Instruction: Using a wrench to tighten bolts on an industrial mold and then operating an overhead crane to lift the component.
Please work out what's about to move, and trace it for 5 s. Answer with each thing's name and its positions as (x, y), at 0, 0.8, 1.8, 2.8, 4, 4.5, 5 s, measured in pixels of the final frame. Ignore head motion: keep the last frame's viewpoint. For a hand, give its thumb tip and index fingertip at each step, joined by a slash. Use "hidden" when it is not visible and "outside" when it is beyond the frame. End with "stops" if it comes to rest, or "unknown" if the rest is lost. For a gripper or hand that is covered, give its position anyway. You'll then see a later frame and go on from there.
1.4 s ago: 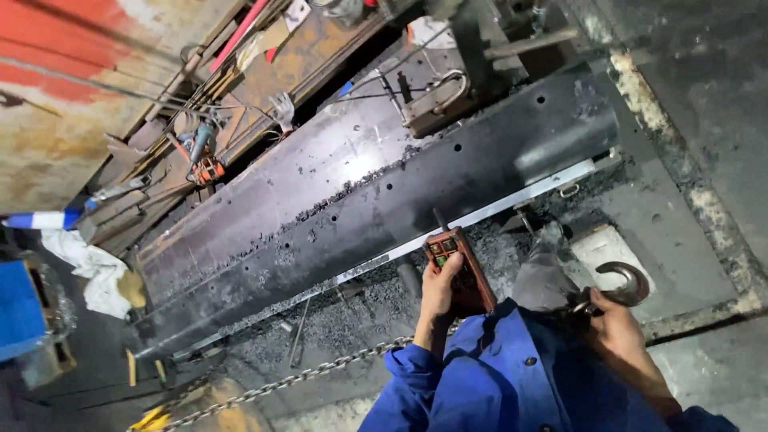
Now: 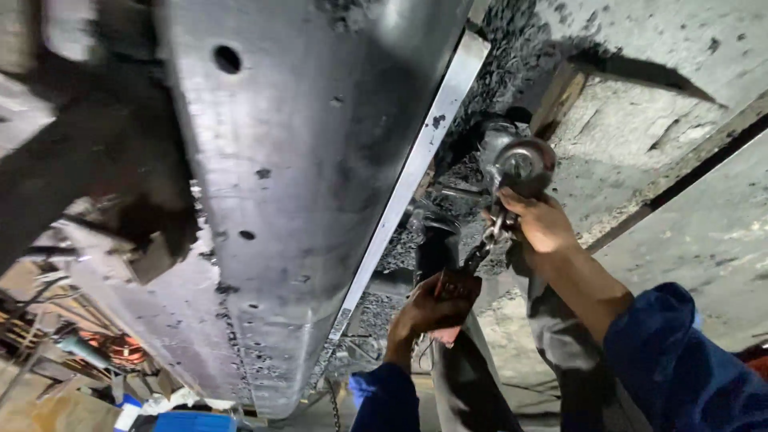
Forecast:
red crane remote control: (454, 302) (447, 259) (452, 208) (477, 265) (492, 273) (485, 352) hidden
steel lifting hook with chain: (523, 170) (498, 124) hidden (486, 88) (512, 91) (538, 111) (212, 143)
grey metal bar: hidden hidden hidden outside outside (533, 7) outside
left hand: (465, 307)/(462, 289) (458, 260)/(453, 248) (465, 208)/(453, 194) (489, 270)/(477, 249) (503, 283)/(488, 263) (450, 347)/(455, 324) unknown
right hand: (509, 194)/(506, 189) (481, 141)/(482, 133) (485, 108)/(476, 108) (474, 123)/(480, 117) (497, 73)/(504, 70) (512, 115)/(544, 76) (180, 181)/(215, 131)

